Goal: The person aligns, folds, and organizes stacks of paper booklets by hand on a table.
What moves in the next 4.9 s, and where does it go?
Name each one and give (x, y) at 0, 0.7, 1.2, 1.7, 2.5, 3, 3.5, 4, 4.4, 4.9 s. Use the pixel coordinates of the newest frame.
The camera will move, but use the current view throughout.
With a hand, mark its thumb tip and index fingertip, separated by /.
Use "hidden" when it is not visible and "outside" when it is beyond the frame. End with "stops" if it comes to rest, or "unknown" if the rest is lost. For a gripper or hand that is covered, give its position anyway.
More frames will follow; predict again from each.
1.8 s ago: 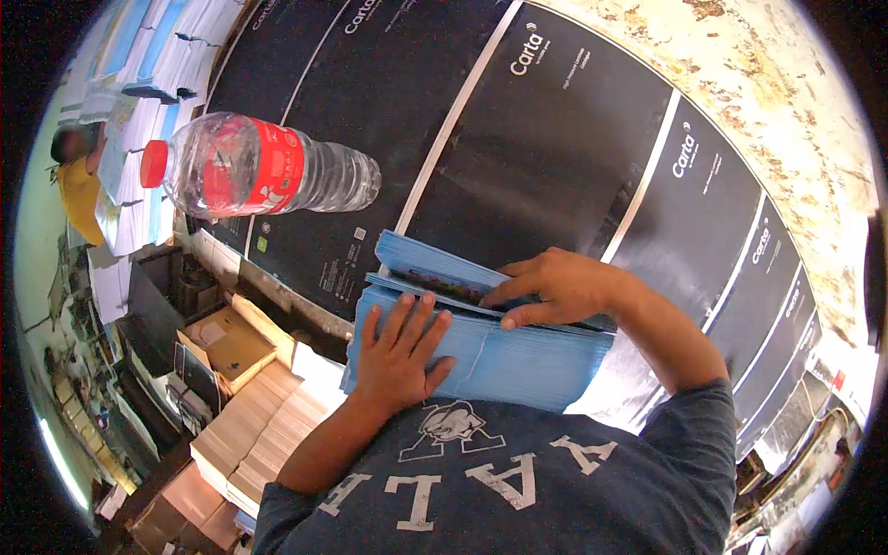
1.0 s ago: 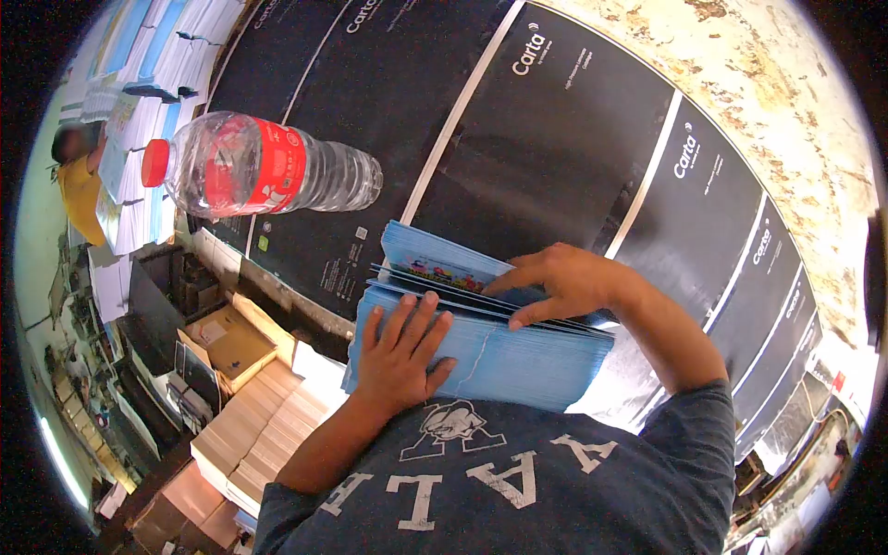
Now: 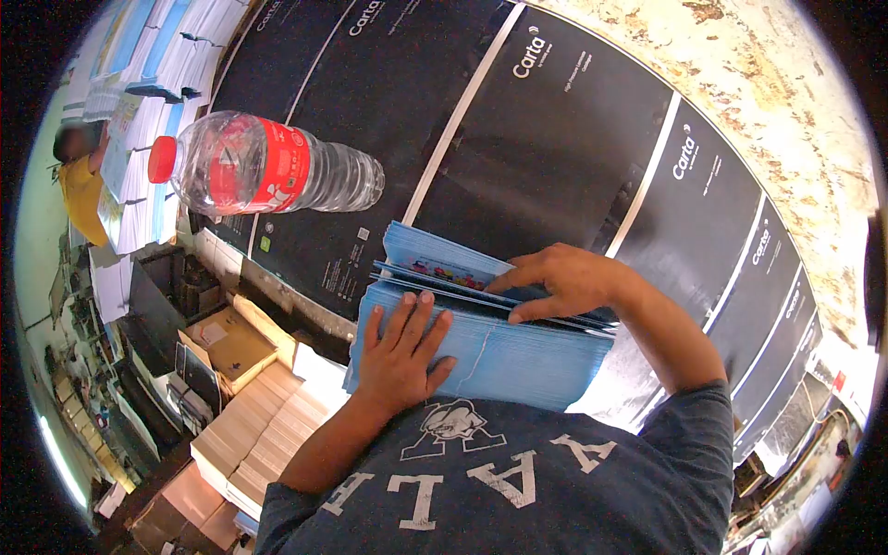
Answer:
right hand: (514, 326)/(490, 290) (514, 325)/(492, 290) (516, 330)/(503, 299) (517, 331)/(503, 302) (514, 331)/(501, 302) (515, 319)/(503, 294) (516, 324)/(501, 294) (516, 326)/(507, 304) stops

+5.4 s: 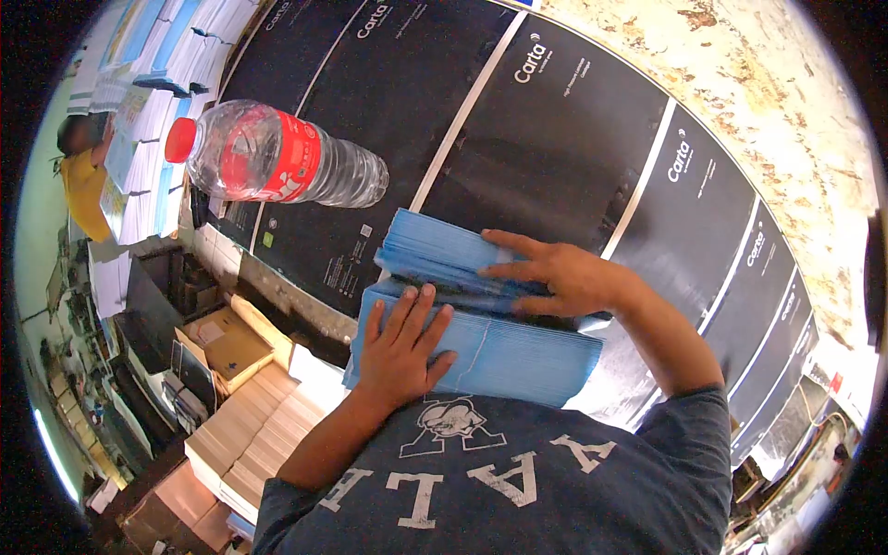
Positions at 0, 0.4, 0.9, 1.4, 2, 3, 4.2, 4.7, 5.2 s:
right hand: (517, 321)/(503, 296) (515, 327)/(507, 300) (517, 326)/(509, 297) (514, 323)/(502, 303) (514, 335)/(507, 304) (516, 342)/(500, 307) unknown

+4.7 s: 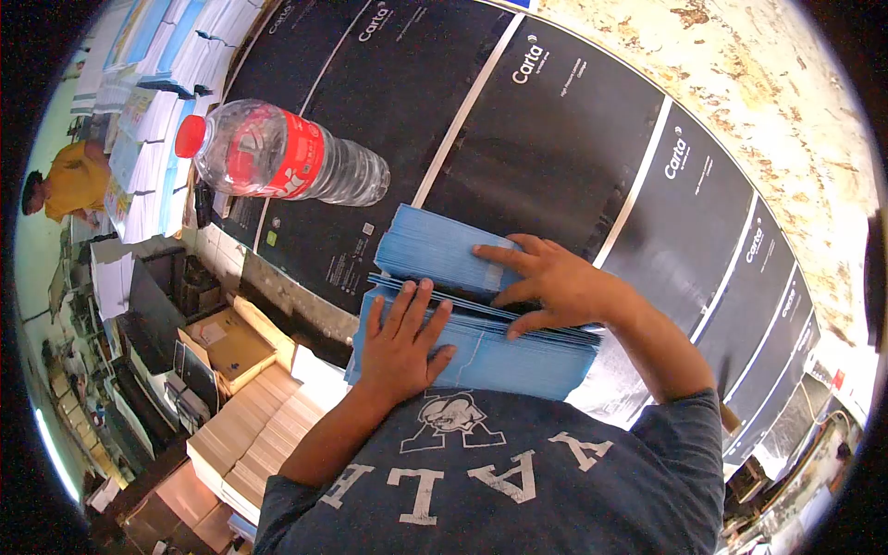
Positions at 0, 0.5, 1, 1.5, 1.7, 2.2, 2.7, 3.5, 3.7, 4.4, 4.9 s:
right hand: (515, 337)/(502, 307) (514, 324)/(488, 296) (510, 342)/(499, 311) stops

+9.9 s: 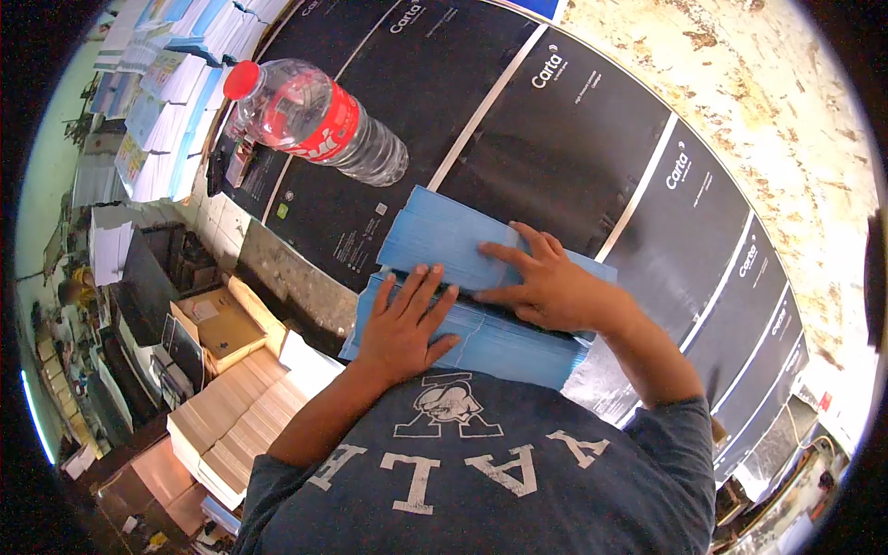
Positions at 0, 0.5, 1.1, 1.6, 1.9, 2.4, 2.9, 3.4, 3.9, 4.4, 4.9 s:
left hand: (456, 336)/(452, 289) (455, 337)/(452, 291) (455, 337)/(453, 291) (454, 337)/(451, 291) (455, 338)/(451, 291) (454, 338)/(452, 292) (455, 340)/(449, 291) (455, 337)/(452, 292) (454, 337)/(452, 293) (409, 372)/(456, 310) (400, 363)/(461, 309)
right hand: (510, 309)/(494, 298) (505, 324)/(499, 298) (507, 320)/(497, 297) (505, 312)/(491, 295) (501, 323)/(494, 295) (503, 324)/(492, 298) (507, 313)/(490, 297) (502, 328)/(494, 299) (505, 329)/(493, 300) (485, 309)/(492, 226) (488, 302)/(506, 227)

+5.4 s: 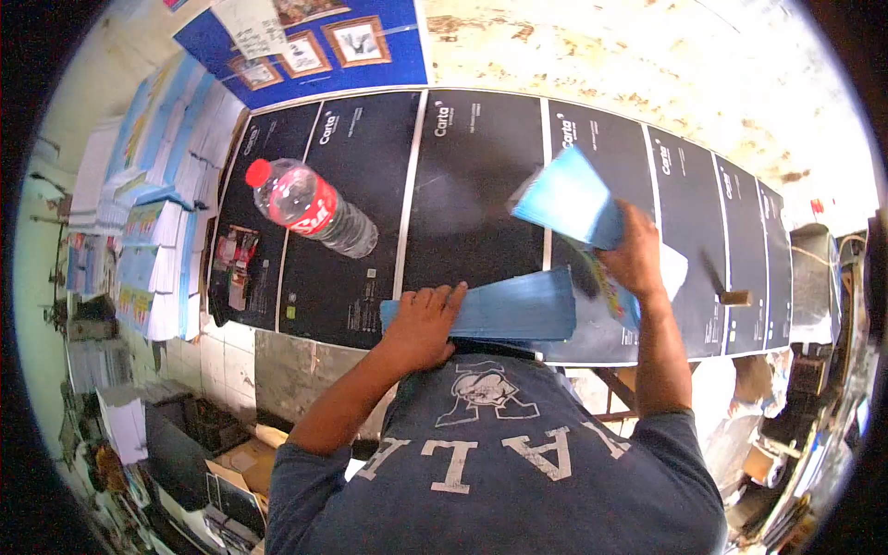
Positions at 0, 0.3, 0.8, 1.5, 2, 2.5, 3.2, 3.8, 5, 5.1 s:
stack of blue printed booklets: (608, 225) (634, 273) (637, 274) (491, 301) (500, 296) (496, 296) (491, 278) (483, 322) (477, 296) (477, 298)
stack of blue printed booklets: (479, 312) (486, 293) (464, 151) (495, 154) stops
left hand: (445, 347)/(461, 289) (459, 316)/(456, 274) (474, 152)/(458, 162) (458, 325)/(452, 261) (450, 308)/(444, 287) (430, 312)/(428, 272) (427, 303)/(407, 250) (410, 349)/(399, 292) (423, 327)/(404, 286) (424, 322)/(404, 283)
right hand: (597, 251)/(611, 207) (627, 290)/(647, 255) (633, 290)/(647, 259) (499, 323)/(484, 275) (549, 325)/(555, 281) (564, 327)/(567, 287) (551, 313)/(583, 269) (553, 368)/(572, 304) (541, 329)/(555, 287) (540, 330)/(557, 286)

